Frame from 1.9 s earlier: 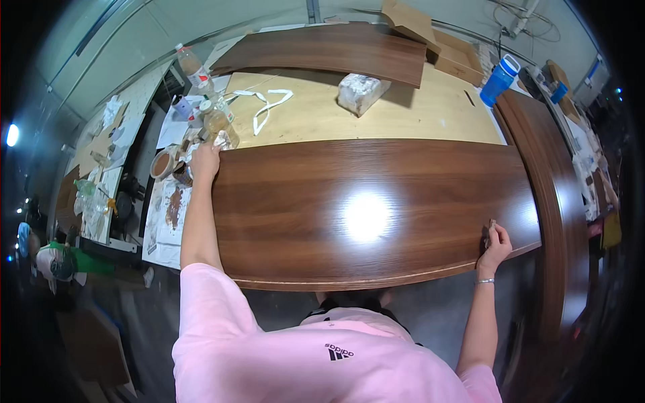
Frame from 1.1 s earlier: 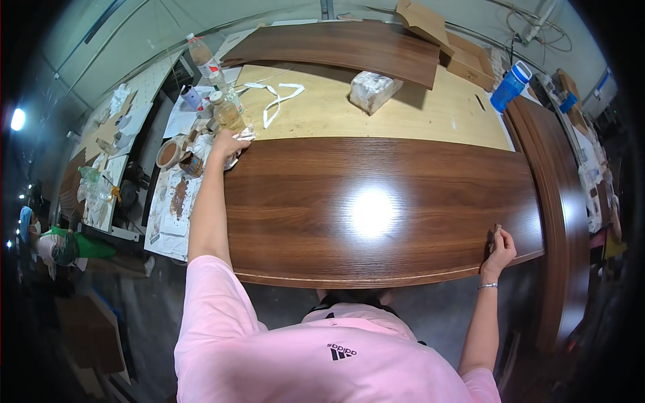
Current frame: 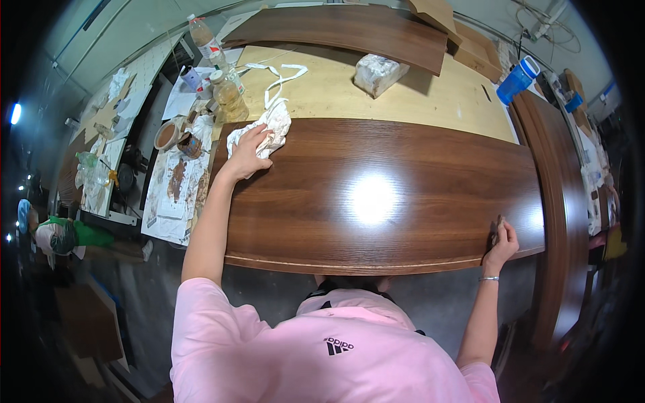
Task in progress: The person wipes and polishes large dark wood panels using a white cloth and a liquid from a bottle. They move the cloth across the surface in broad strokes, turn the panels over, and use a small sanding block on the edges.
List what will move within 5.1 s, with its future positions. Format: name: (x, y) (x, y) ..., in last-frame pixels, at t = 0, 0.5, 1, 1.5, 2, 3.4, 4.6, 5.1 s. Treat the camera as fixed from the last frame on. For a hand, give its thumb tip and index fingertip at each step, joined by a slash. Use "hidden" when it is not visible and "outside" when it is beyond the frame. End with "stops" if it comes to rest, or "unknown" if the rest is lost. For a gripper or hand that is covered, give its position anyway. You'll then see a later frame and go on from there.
stained white cloth: (264, 131) (265, 132) (241, 143) (299, 194) (278, 185) (208, 230) (247, 215) (247, 215)
small folded sandpaper piece: (500, 222) (501, 223) (500, 221) (503, 220) (502, 217) (508, 216) (264, 205) (261, 206)
left hand: (269, 166)/(270, 132) (268, 162)/(269, 131) (244, 165)/(242, 150) (315, 225)/(313, 206) (294, 219)/(292, 209) (215, 247)/(216, 246) (218, 209)/(214, 198) (256, 207)/(245, 192)
right hand: (503, 223)/(502, 219) (501, 226)/(501, 221) (501, 224)/(501, 220) (502, 221)/(502, 216) (503, 219)/(502, 215) (511, 216)/(510, 211) (273, 207)/(271, 198) (275, 214)/(271, 207)

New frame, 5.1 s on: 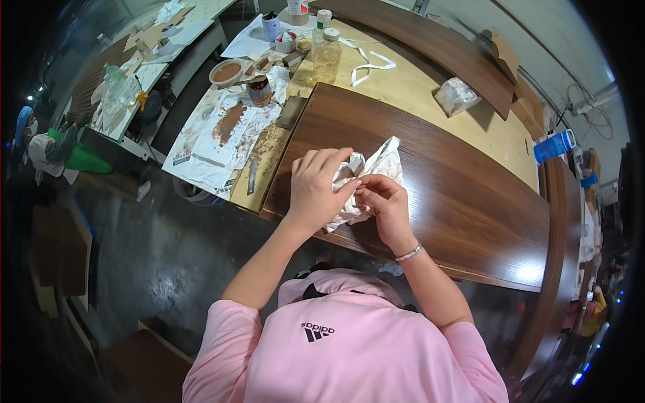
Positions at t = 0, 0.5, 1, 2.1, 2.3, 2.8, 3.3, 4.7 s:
stained white cloth: (367, 181) (367, 181) (355, 184) (468, 192) (486, 200) (545, 241) (542, 243) (509, 213)
small folded sandpaper piece: (355, 179) (359, 135) (346, 121) hidden hidden hidden hidden hidden
left hand: (351, 178)/(349, 159) (364, 172)/(368, 141) (341, 134)/(336, 117) (363, 123)/(370, 115) (437, 141)/(444, 132) (434, 160)/(442, 148) (440, 163)/(447, 153) (474, 207)/(488, 192)
right hand: (363, 191)/(360, 183) (362, 197)/(359, 188) (360, 202)/(357, 195) (412, 187)/(420, 176) (431, 191)/(441, 169) (529, 212)/(536, 209) (517, 217)/(525, 211) (520, 266)/(523, 264)

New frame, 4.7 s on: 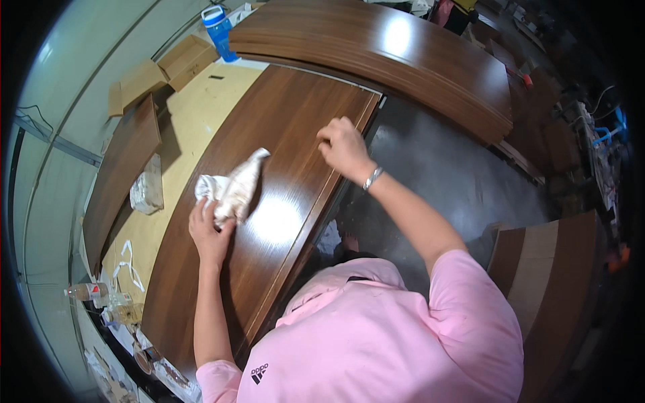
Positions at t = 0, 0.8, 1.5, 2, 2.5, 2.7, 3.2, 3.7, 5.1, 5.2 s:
stained white cloth: (231, 189) (216, 182) (204, 176) (212, 182) (219, 190) (219, 190) (220, 184) (220, 191) (158, 366) (172, 367)
large dark wood panel: (262, 201) (262, 201) (264, 195) (273, 199) (269, 201) (267, 206) (267, 201) (265, 229) (189, 254) (205, 254)
right hand: (323, 144)/(322, 139) (338, 145)/(341, 135) (300, 278)/(260, 249) (294, 277)/(273, 266) (305, 280)/(282, 269) (318, 285)/(296, 274) (318, 247)/(327, 257) (325, 271)/(319, 261) (179, 220)/(166, 200) (210, 212)/(188, 212)

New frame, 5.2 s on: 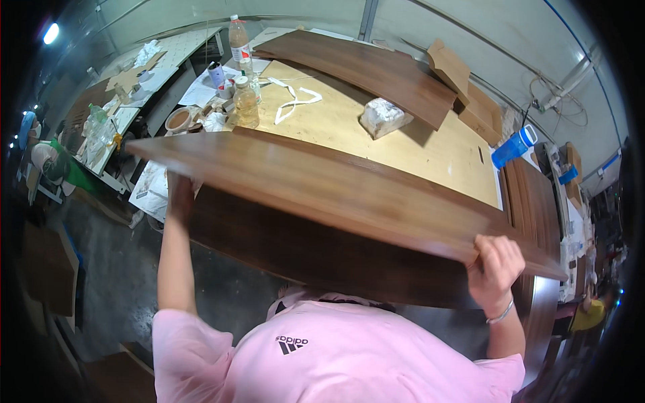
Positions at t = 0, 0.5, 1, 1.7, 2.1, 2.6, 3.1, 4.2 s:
stained white cloth: (206, 177) (290, 320) (283, 324) (293, 314) (308, 312) (307, 316) (157, 238) (178, 204)
large dark wood panel: (348, 196) (360, 237) (384, 250) (382, 238) (366, 228) (344, 223) (325, 214) (334, 225)
left hand: (187, 157)/(193, 147) (280, 286)/(297, 283) (263, 284)/(277, 295) (281, 277)/(295, 291) (301, 283)/(303, 301) (303, 287)/(306, 295) (137, 212)/(142, 218) (209, 150)/(206, 141)
right hand: (473, 252)/(480, 241) (410, 321)/(413, 314) (501, 268)/(509, 268) (453, 270)/(470, 252) (453, 256)/(468, 236) (376, 311)/(383, 275) (331, 309)/(344, 276) (377, 284)/(364, 294)

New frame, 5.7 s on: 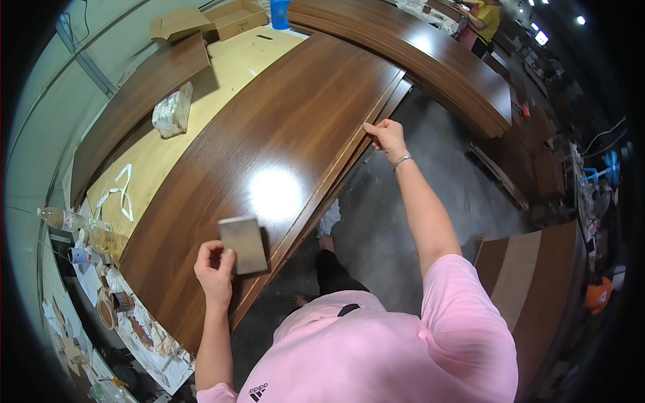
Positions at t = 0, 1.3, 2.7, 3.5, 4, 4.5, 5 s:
stained white cloth: (161, 348) (161, 348) (161, 348) (161, 348) (161, 348) (161, 348) (169, 334)
large dark wood panel: (264, 171) (286, 153) (250, 201) (236, 204) stops
small folded sandpaper piece: hidden hidden hidden (150, 336) (165, 324) (193, 311) (193, 209)
gray rectangular sanding block: (243, 245) (227, 243) (124, 335) (127, 284) stops
left hand: (228, 250)/(224, 249) (205, 264)/(204, 268) (127, 338)/(130, 341) (162, 336)/(157, 334) (157, 342)/(156, 332) (171, 335)/(166, 331) (168, 335)/(159, 332)
right hand: (363, 124)/(375, 133) (395, 89)/(404, 80) (365, 113)/(368, 116) (186, 279)/(185, 275) (152, 334)/(145, 332) (185, 319)/(176, 315) (179, 236)/(177, 236)

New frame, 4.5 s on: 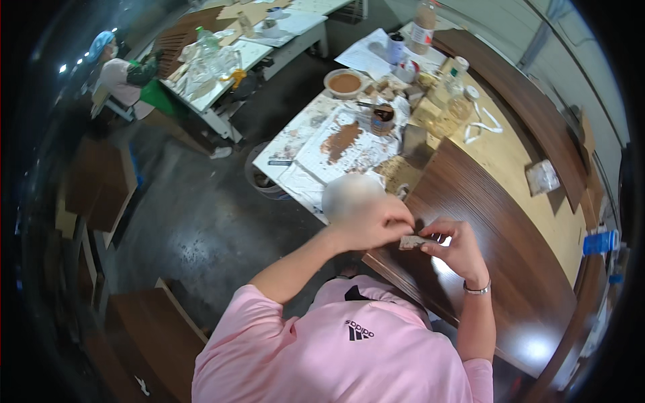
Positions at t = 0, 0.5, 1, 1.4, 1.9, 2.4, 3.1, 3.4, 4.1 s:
stained white cloth: (353, 196) (371, 200) (437, 225) (429, 216) (493, 233) stops
small folded sandpaper piece: (411, 242) (494, 236) (491, 174) (514, 202) (546, 236) (551, 254) (567, 279) (569, 284) (561, 273)
left hand: (404, 232)/(407, 225) (366, 197)/(366, 182) (428, 246)/(445, 216) (420, 213)/(441, 208) (499, 250)/(514, 235) (499, 250)/(512, 235) (499, 247)/(511, 233) stops
right hand: (423, 250)/(423, 236) (492, 242)/(490, 237) (490, 179)/(492, 179) (512, 209)/(514, 207) (544, 241)/(544, 239) (549, 262)/(548, 259) (566, 281)/(564, 284) (566, 290)/(565, 290) (560, 277)/(560, 276)

